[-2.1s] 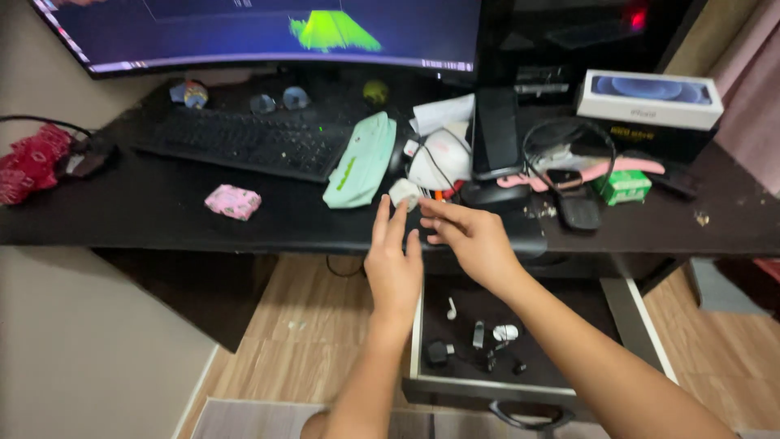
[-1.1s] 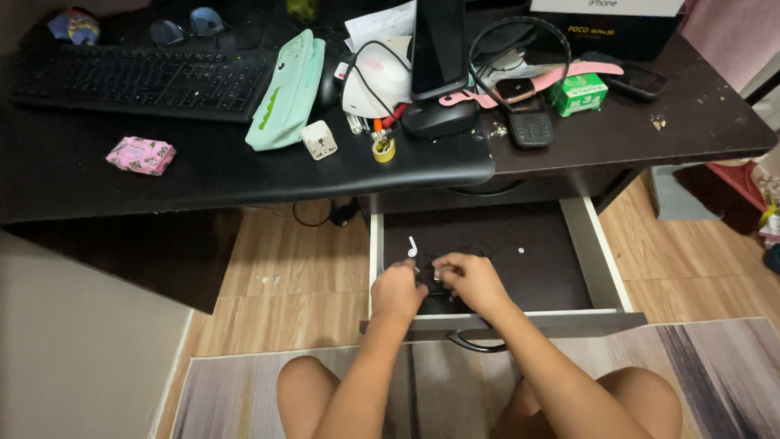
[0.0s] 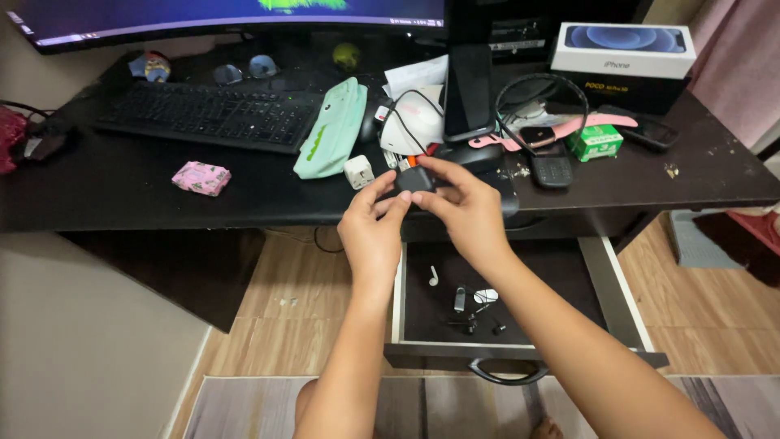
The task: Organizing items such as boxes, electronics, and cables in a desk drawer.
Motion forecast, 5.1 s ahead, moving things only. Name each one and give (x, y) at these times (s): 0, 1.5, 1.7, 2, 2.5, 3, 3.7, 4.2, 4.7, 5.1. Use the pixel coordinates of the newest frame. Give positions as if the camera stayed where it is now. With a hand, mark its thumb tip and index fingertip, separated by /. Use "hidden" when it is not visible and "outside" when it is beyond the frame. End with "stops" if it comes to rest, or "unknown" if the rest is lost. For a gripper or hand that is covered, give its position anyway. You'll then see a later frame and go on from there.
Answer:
black charger plug: (414, 180) (392, 169) stops
silver USB flash drive: (459, 299) (459, 299) (459, 299) (459, 299) (459, 299) (464, 292) (470, 284) (386, 194) (371, 186) (376, 183)
white wireless earbud: (433, 277) (433, 277) (439, 279) (450, 302) hidden hidden (436, 296) stops
left hand: (408, 195)/(391, 173) (461, 305)/(444, 270) (458, 313)/(452, 285) (457, 330)/(453, 293) (441, 303)/(450, 300) (438, 301)/(443, 303) (453, 269)/(455, 264) (367, 178)/(369, 177) (369, 194)/(364, 182) (421, 241)/(419, 229)
right hand: (417, 197)/(422, 158) (475, 339)/(481, 272) (486, 348)/(474, 282) (490, 341)/(474, 300) (497, 316)/(490, 282) (464, 309)/(452, 305) (479, 284)/(456, 269) (401, 201)/(393, 185) (382, 180)/(384, 172) (430, 228)/(427, 221)

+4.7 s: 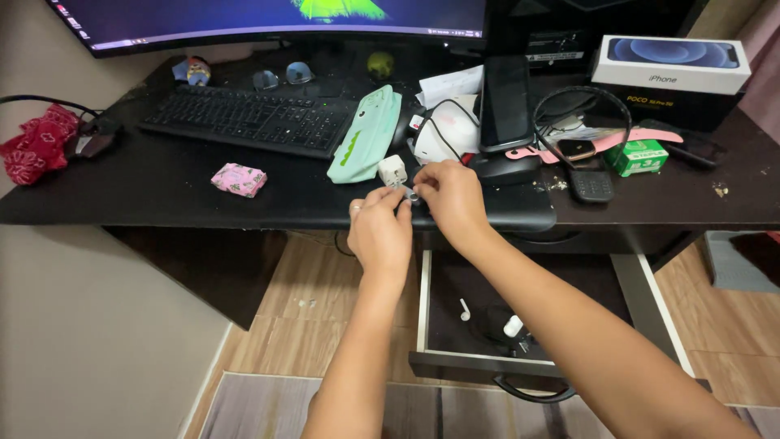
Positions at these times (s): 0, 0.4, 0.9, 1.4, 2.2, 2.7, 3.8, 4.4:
white earbud case with black wired earphones: (514, 330) (514, 330) (514, 330) (497, 343) (520, 272) (531, 209) (454, 101) (464, 99)
left hand: (407, 204)/(402, 191) (462, 254)/(461, 242) (481, 340)/(481, 285) (482, 353)/(481, 330) (503, 293)/(493, 283) (512, 241)/(492, 232) (432, 118)/(421, 90) (528, 348)/(532, 277)
right hand: (420, 190)/(421, 181) (473, 241)/(470, 234) (542, 363)/(533, 300) (512, 360)/(498, 335) (532, 284)/(520, 269) (545, 227)/(531, 215) (480, 105)/(470, 81) (561, 312)/(545, 280)

